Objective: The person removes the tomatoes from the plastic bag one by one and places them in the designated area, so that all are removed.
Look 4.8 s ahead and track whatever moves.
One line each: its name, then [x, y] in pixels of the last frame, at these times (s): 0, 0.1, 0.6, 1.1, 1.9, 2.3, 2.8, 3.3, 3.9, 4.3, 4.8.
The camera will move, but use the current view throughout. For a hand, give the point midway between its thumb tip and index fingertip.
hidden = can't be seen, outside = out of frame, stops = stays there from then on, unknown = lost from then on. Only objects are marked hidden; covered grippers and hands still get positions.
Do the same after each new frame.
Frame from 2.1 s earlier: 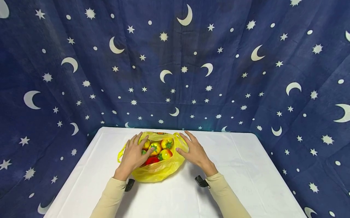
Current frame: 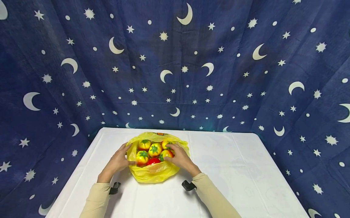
yellow-red tomato with green stem: [166, 156] [166, 156] [167, 156] [167, 156] [165, 154] [166, 150] [172, 144] [182, 140] [191, 139] [196, 138] [199, 138]
right hand: [166, 153] [166, 153] [166, 155] [166, 156] [165, 152] [166, 150] [173, 144] [183, 139] [193, 138] [198, 137] [201, 137]

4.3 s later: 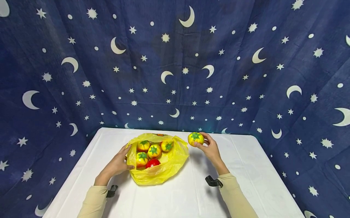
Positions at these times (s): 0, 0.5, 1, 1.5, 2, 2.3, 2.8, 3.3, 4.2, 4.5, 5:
right hand: [198, 138] [201, 139] [202, 138] [200, 138] [200, 139] [199, 139] [199, 139] [200, 139] [200, 134] [197, 136] [189, 140]

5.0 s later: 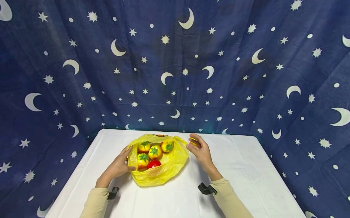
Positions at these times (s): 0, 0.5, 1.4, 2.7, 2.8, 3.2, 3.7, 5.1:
right hand: [189, 140] [181, 142] [164, 151] [156, 162] [156, 163] [155, 167] [154, 169] [156, 162]

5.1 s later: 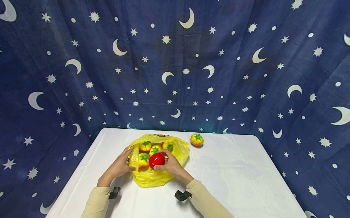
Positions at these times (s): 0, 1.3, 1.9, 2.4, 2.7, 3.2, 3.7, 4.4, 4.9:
yellow-red tomato with green stem: [157, 160] [161, 156] [165, 154] [169, 152] [173, 152] [183, 150] [188, 149] [196, 147] [201, 147]
right hand: [156, 160] [161, 155] [165, 153] [170, 151] [173, 151] [183, 150] [189, 149] [198, 146] [203, 147]

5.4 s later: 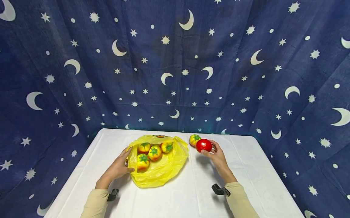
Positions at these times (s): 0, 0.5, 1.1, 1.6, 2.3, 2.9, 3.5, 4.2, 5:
yellow-red tomato with green stem: [204, 146] [207, 145] [208, 145] [209, 144] [209, 144] [211, 143] [213, 141] [212, 141] [210, 143]
right hand: [207, 146] [210, 145] [210, 143] [209, 143] [209, 143] [212, 142] [214, 141] [213, 141] [212, 143]

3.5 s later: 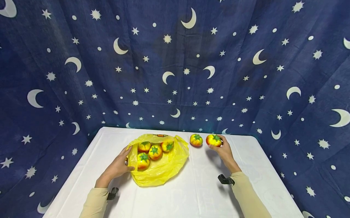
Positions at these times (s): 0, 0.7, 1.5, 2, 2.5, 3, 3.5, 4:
right hand: [215, 141] [213, 141] [213, 143] [212, 142] [213, 142] [216, 139] [215, 137] [206, 140]

